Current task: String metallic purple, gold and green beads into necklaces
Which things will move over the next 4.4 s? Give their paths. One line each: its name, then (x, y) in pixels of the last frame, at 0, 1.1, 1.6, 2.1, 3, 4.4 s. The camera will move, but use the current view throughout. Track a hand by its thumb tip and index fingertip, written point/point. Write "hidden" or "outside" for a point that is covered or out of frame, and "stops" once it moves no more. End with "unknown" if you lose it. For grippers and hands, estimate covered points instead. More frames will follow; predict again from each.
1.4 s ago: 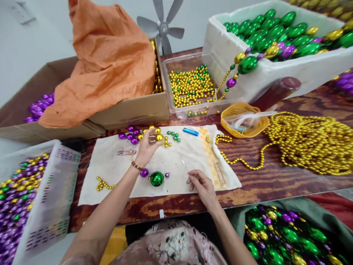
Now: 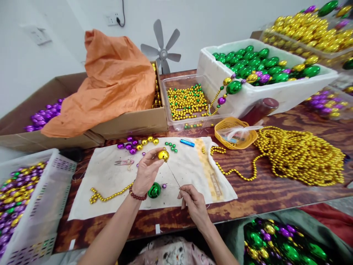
long thin beading needle: (174, 177) (172, 176) (173, 177) (172, 179) (171, 178) (184, 160)
large gold bead: (163, 155) (163, 157) (161, 155) (163, 160) (160, 159) (184, 169)
left hand: (164, 160)/(162, 150) (166, 162)/(161, 152) (160, 157)/(161, 149) (165, 164)/(163, 155) (163, 163)/(159, 155) (175, 163)/(176, 162)
right hand: (182, 191)/(179, 192) (178, 186)/(174, 187) (180, 192)/(176, 193) (177, 189)/(172, 191) (175, 190)/(171, 192) (183, 178)/(182, 181)

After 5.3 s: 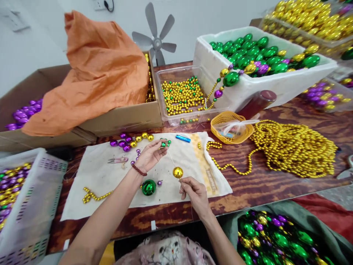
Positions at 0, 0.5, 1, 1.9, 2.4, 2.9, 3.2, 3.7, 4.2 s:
long thin beading needle: (173, 162) (171, 164) (170, 161) (179, 152) (166, 169) (165, 164) (163, 165) stops
small green bead: (163, 144) (161, 149) (171, 163) (174, 171) (174, 171) (174, 171) (174, 172) (173, 172) hidden
large purple bead: (127, 148) (127, 148) (127, 148) (127, 149) (129, 147) (148, 148) (146, 147) (145, 146) (151, 150)
left hand: (164, 143)/(166, 141) (162, 146)/(164, 145) (167, 153)/(167, 155) (127, 153)/(124, 146) (133, 150)/(130, 143) (150, 152)/(147, 142) (148, 151)/(145, 141) (145, 148)/(144, 139) (151, 153)/(151, 143)
right hand: (182, 182)/(180, 185) (180, 184)/(178, 187) (179, 177)/(178, 179) (178, 167)/(177, 166) (171, 175)/(168, 174) (173, 177)/(169, 176) (172, 179)/(168, 179) (170, 179)/(167, 180) (168, 177)/(165, 178)

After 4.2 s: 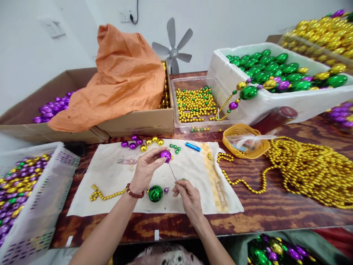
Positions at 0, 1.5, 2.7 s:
long thin beading needle: (173, 172) (182, 174) (172, 164)
large purple bead: (165, 156) (181, 169) (174, 168)
left hand: (166, 159)/(166, 149) (164, 154)/(165, 153) (166, 151)/(167, 151)
right hand: (179, 185)/(175, 186) (185, 179)/(182, 180) (178, 178)/(177, 177)

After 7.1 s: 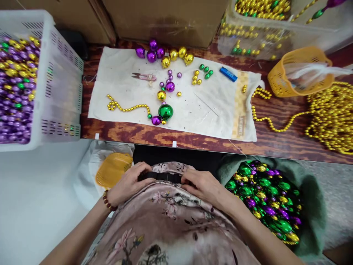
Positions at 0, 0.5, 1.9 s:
left hand: (154, 176)/(151, 175) (169, 182)/(170, 178) (166, 177)/(167, 175)
right hand: (183, 183)/(182, 184) (179, 185)/(181, 179) (175, 178)/(176, 172)

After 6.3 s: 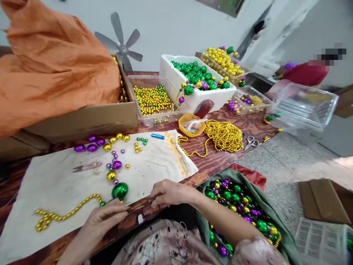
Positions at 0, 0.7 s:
left hand: (127, 211)/(126, 212) (137, 199)/(138, 198)
right hand: (151, 208)/(150, 210) (154, 199)/(154, 195)

